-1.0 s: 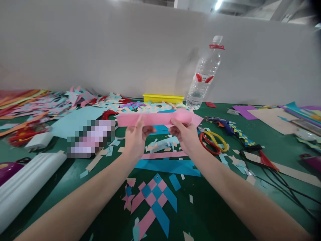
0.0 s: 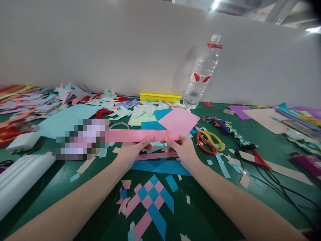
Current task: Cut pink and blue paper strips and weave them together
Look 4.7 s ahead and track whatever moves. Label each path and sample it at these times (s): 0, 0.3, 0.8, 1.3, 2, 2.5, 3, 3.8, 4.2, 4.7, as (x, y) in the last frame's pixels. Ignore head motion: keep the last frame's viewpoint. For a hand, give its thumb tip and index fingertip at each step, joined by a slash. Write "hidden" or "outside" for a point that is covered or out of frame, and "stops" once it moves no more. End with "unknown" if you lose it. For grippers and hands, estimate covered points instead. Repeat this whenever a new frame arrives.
wide pink paper strip: (139, 135) (139, 137) (137, 143) (136, 142) (130, 138) (135, 133) (134, 139) (131, 131) (139, 138) (148, 130)
left hand: (153, 138)/(152, 140) (155, 140)/(155, 143) (157, 144)/(154, 147) (155, 140)/(154, 148) (153, 138)/(150, 150) (156, 139)/(154, 146) (158, 145)/(156, 151) (149, 135)/(148, 144) (159, 144)/(157, 149) (150, 134)/(146, 143)
right hand: (166, 138)/(164, 139) (164, 140)/(164, 139) (161, 147)/(160, 149) (164, 142)/(164, 146) (169, 136)/(168, 144) (167, 139)/(166, 141) (162, 146)/(161, 148) (177, 130)/(177, 135) (163, 144)/(162, 147) (167, 139)/(168, 149)

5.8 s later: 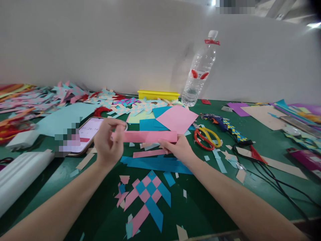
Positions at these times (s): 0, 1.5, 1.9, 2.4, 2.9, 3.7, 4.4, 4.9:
wide pink paper strip: (144, 137) (133, 143) (134, 145) (140, 147) (137, 144) (134, 151) stops
red and yellow scissors: (203, 135) (203, 135) (203, 135) (203, 135) (203, 135) (201, 134) (202, 134) (213, 131)
long blue paper strip: (158, 164) (149, 159) (150, 153) (154, 155) (157, 152) (173, 149) stops
narrow pink paper strip: (155, 153) (149, 151) (152, 149) (156, 147) (159, 145) (173, 144) stops
left hand: (128, 130)/(129, 130) (144, 137)/(147, 135) (146, 138)/(149, 136) (149, 140)/(152, 137) (143, 139)/(148, 132) (149, 145)/(154, 137) (152, 152)/(156, 143) (154, 149)/(156, 142)
right hand: (159, 142)/(164, 147) (158, 166)/(153, 155) (160, 154)/(157, 148) (160, 154)/(158, 148) (167, 138)/(163, 137) (202, 130)/(203, 127) (202, 136)/(207, 130) (217, 136)/(222, 127)

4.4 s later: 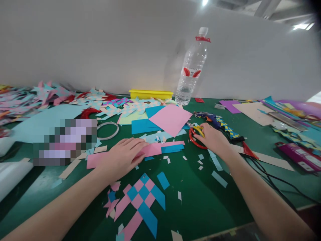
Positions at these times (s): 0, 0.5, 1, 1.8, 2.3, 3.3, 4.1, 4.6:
red and yellow scissors: (196, 133) (207, 129) (210, 125) (191, 136) (181, 149) (180, 151) (182, 150) (182, 150)
left hand: (144, 155)/(148, 144) (146, 152)/(149, 143) (141, 148)/(145, 145) (139, 146)/(145, 140) (141, 150)/(152, 145) (142, 155)/(157, 153) (151, 161)/(160, 147) (151, 163)/(159, 147)
right hand: (195, 134)/(200, 128) (210, 134)/(216, 125) (209, 130)/(220, 123) (195, 145)/(194, 128) (188, 159)/(181, 143) (189, 160)/(180, 147) (191, 158)/(182, 144) (192, 157)/(184, 144)

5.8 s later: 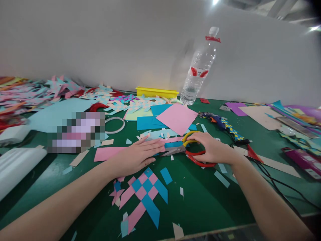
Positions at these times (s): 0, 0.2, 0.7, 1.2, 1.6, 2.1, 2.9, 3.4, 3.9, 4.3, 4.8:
wide pink paper strip: (130, 151) (130, 151) (130, 151) (130, 151) (130, 151) (130, 151) (140, 147) (143, 148) (146, 148) (145, 151) (144, 152)
red and yellow scissors: (184, 149) (183, 149) (181, 149) (180, 150) (175, 151) (176, 151) (183, 148) (183, 148) (183, 149) stops
left hand: (154, 158)/(167, 149) (157, 161)/(168, 148) (157, 165)/(166, 145) (157, 166)/(167, 146) (157, 168)/(166, 146) (158, 167)/(167, 145) (144, 150)/(147, 140) (148, 146)/(152, 140) (151, 146)/(160, 138) (158, 162)/(168, 145) (159, 166)/(167, 145)
right hand: (194, 157)/(186, 143) (192, 157)/(184, 143) (191, 157)/(182, 144) (190, 158)/(180, 145) (185, 158)/(177, 146) (185, 159)/(176, 147) (192, 156)/(184, 144) (192, 157)/(183, 144) (192, 157)/(184, 144) (191, 156)/(182, 143) (190, 158)/(181, 144)

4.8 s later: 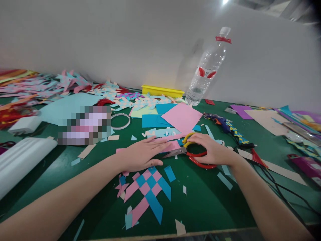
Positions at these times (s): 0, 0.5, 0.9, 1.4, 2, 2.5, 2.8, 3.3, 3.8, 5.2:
red and yellow scissors: (185, 150) (182, 150) (182, 151) (180, 151) (179, 152) (175, 152) (174, 154) (178, 154) (183, 154) (183, 154)
left hand: (163, 164)/(172, 144) (164, 163)/(172, 142) (163, 163)/(172, 143) (164, 164)/(172, 142) (164, 163)/(172, 143) (165, 164)/(173, 142) (165, 165)/(173, 143) (157, 142)/(166, 135) (152, 146)/(156, 145) (156, 151)/(170, 149)
right hand: (194, 158)/(185, 144) (192, 158)/(182, 145) (192, 160)/(183, 147) (190, 161)/(182, 148) (189, 162)/(180, 149) (184, 162)/(178, 149) (184, 164)/(176, 150) (188, 163)/(180, 149) (194, 163)/(184, 150) (192, 164)/(184, 150)

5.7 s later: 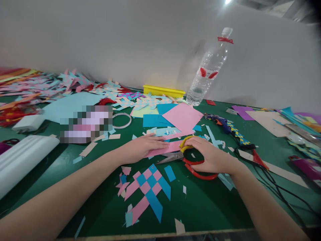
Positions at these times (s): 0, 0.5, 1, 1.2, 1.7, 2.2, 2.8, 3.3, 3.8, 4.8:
red and yellow scissors: (182, 155) (179, 156) (174, 155) (175, 154) (175, 157) (181, 153) (184, 152) (182, 153) (178, 151) (173, 152)
left hand: (157, 150)/(171, 147) (158, 148)/(170, 145) (157, 148)/(170, 146) (157, 147)/(170, 146) (157, 148)/(169, 145) (155, 142)/(162, 139) (153, 146)/(165, 145) stops
right hand: (193, 165)/(183, 151) (188, 165)/(180, 151) (183, 165)/(176, 151) (183, 165)/(176, 152) (185, 167)/(177, 152) (191, 164)/(182, 149) (194, 161)/(185, 147) (192, 162)/(183, 146) (188, 159)/(178, 147) (182, 161)/(173, 149)

